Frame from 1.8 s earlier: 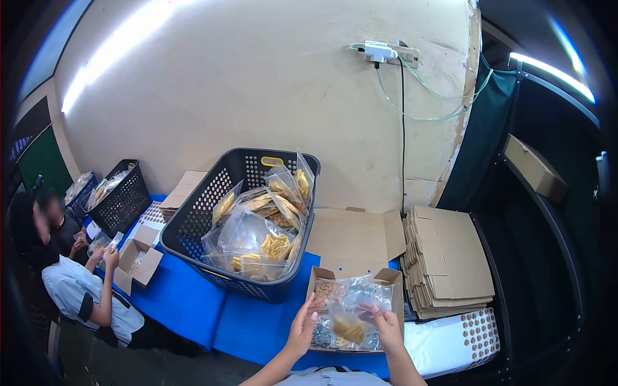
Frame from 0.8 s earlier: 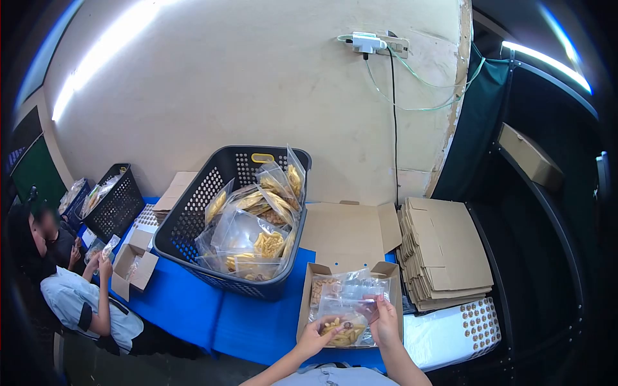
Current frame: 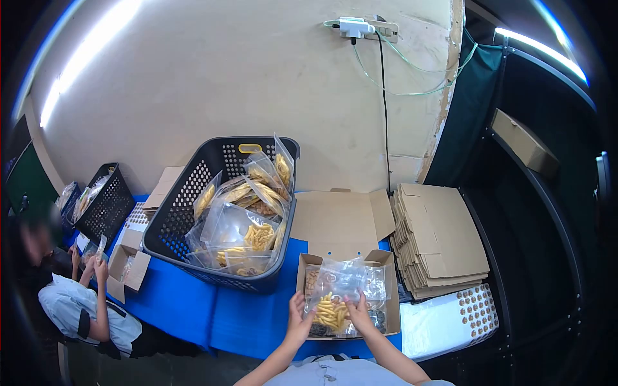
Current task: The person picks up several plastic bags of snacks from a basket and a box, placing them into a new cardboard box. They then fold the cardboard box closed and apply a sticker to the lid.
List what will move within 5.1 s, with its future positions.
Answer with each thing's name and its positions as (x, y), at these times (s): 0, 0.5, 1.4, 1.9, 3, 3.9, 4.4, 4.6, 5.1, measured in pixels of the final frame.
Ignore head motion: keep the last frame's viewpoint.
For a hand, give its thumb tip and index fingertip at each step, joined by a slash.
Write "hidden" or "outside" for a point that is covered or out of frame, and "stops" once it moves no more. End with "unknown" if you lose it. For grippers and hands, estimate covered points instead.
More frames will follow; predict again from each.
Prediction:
bag of yellow stick snacks: (334, 299) (326, 309) (323, 316) stops
bag of dark snacks: hidden hidden hidden hidden (223, 227) (220, 224) (234, 171) hidden hidden
clear snack bag with round sticker: hidden hidden hidden hidden hidden hidden hidden (207, 195) (178, 218)
cardboard box with hinged lid: (346, 268) (345, 272) (343, 256) stops
left hand: (313, 309)/(301, 293) (295, 314)/(294, 302) (210, 242)/(207, 234) (216, 252)/(216, 254) (167, 226)/(170, 229) (166, 223)/(169, 225) (168, 224)/(171, 226) (175, 231)/(169, 219) (164, 222)/(142, 205)
right hand: (343, 302)/(358, 291) (342, 317)/(346, 296) (359, 310)/(371, 291) (361, 289)/(364, 274) (228, 234)/(237, 223) (232, 198)/(233, 191) (244, 168)/(248, 159) (214, 174)/(210, 171) (187, 192)/(183, 204)

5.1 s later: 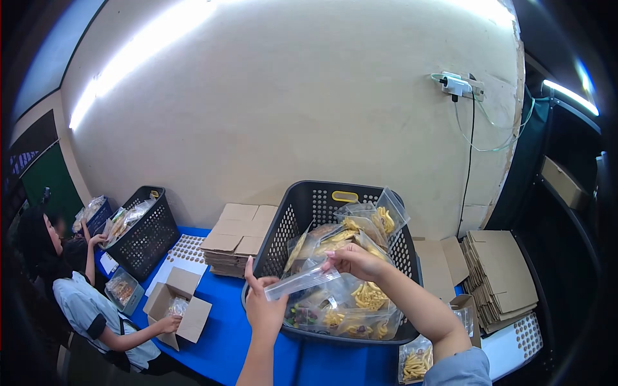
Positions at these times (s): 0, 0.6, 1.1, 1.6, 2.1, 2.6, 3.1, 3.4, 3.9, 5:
bag of brown snacks: hidden hidden (313, 285) (324, 272) (492, 253) (503, 327) (468, 340) (462, 346) (464, 349) (469, 355)
clear snack bag with round sticker: (302, 281) (279, 271) (280, 273) (280, 274) (294, 284) (329, 300) stops
left hand: (288, 287)/(256, 264) (272, 289)/(264, 287) (272, 291)/(266, 285) (271, 290)/(266, 287) (288, 285)/(283, 288) (459, 356)/(433, 331) (466, 346)/(464, 344) (458, 350)/(455, 350) (465, 362)/(456, 349) (476, 358)/(466, 342)
right hand: (331, 254)/(322, 267) (322, 284)/(335, 262) (321, 287)/(328, 266) (340, 259)/(339, 258) (515, 249)/(514, 248) (520, 318)/(517, 315) (510, 313)/(506, 303) (469, 347)/(464, 350) (476, 335)/(469, 338) (475, 350)/(477, 334)

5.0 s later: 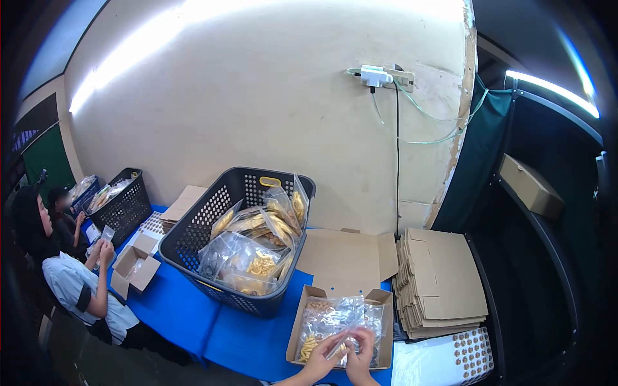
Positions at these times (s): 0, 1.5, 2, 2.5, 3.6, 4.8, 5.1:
bag of brown snacks: (340, 346) (338, 343) (341, 344) (336, 333) (354, 321) (348, 332) (332, 330)
left hand: (347, 352)/(343, 332) (341, 356)/(336, 325) (328, 339)/(335, 333) (338, 355)/(328, 324) (335, 354)/(336, 331) (343, 350)/(340, 336) (327, 334)/(332, 336)
right hand: (345, 342)/(355, 326) (342, 339)/(354, 317) (359, 335)/(352, 337) (348, 343)/(337, 333) (370, 323)/(358, 318) (353, 330)/(350, 331) (349, 340)/(346, 338)

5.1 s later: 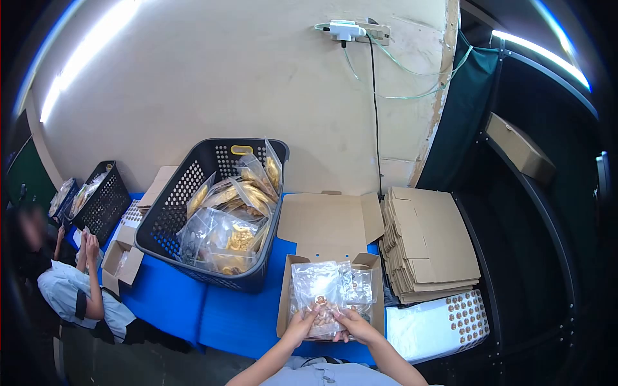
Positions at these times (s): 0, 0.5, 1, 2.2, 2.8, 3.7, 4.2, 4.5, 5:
bag of brown snacks: (319, 302) (332, 296) (325, 310) (327, 316) stops
clear snack bag with round sticker: (193, 236) (193, 236) (193, 236) (186, 235) (184, 232) (169, 191) (166, 195) (164, 194) (169, 198)
bag of yellow snacks: hidden hidden hidden hidden hidden (202, 234) (210, 178) (204, 182) (192, 189)
left hand: (314, 308)/(320, 309) (311, 306)/(319, 309) (310, 331)/(305, 314) (188, 263)/(191, 256) (186, 251)/(181, 242) (155, 209)/(158, 215) stops
right hand: (338, 313)/(334, 310) (349, 307)/(347, 313) (336, 332)/(345, 312) (198, 233)/(192, 218) (199, 227)/(194, 224) (226, 252)/(227, 249) (224, 166)/(228, 155) (206, 199)/(201, 186) (201, 257)/(203, 249)

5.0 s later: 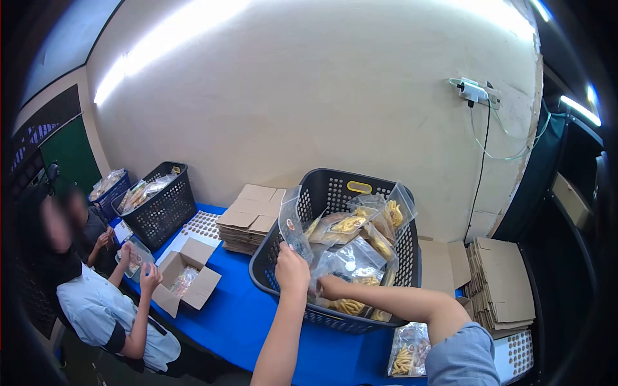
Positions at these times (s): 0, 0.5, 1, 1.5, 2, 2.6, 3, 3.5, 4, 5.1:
bag of colorful candies: (320, 297) (320, 297) (320, 297) (343, 282) (364, 266) (481, 285) (462, 330) (487, 316) (454, 354) (459, 351)
clear snack bag with round sticker: (295, 229) (304, 231) (293, 236) (293, 232) (293, 231) (306, 276) stops
bag of yellow snacks: (333, 297) (374, 242) (347, 227) stops
left hand: (292, 249)/(288, 249) (301, 254)/(297, 258) (300, 258)/(292, 255) (296, 253)/(288, 246) (296, 254)/(288, 251) (428, 312)/(431, 298) (454, 346)/(450, 333) (425, 337)/(431, 337) (443, 355)/(438, 350) (445, 350)/(438, 348)
right hand: (318, 296)/(319, 288) (385, 231)/(379, 225) (345, 257)/(339, 244) (312, 302)/(313, 292) (367, 256)/(371, 253) (479, 321)/(483, 313) (469, 351)/(465, 339) (485, 329)/(481, 328) (454, 353)/(451, 346) (460, 349)/(454, 347)

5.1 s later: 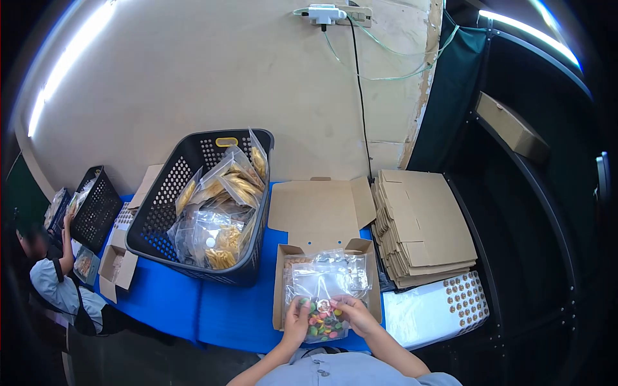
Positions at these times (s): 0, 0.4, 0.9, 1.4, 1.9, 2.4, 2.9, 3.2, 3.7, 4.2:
bag of colorful candies: (323, 307) (334, 305) (320, 311) (318, 308) (329, 316) (325, 302) (331, 307) (324, 312) (350, 298) (348, 301)
left hand: (311, 304)/(305, 302) (333, 319)/(326, 298) (298, 303)/(312, 302) (325, 317)/(317, 289) (304, 306)/(319, 305) (337, 325)/(324, 291) (317, 311)/(322, 305) (301, 299)/(312, 293) (300, 293)/(292, 276) (324, 317)/(325, 301)
right hand: (333, 304)/(329, 300) (347, 294)/(344, 295) (344, 304)/(332, 307) (319, 316)/(321, 293) (344, 301)/(336, 304) (334, 301)/(329, 286) (333, 307)/(334, 303) (343, 299)/(334, 296) (364, 291)/(372, 274) (345, 309)/(344, 294)

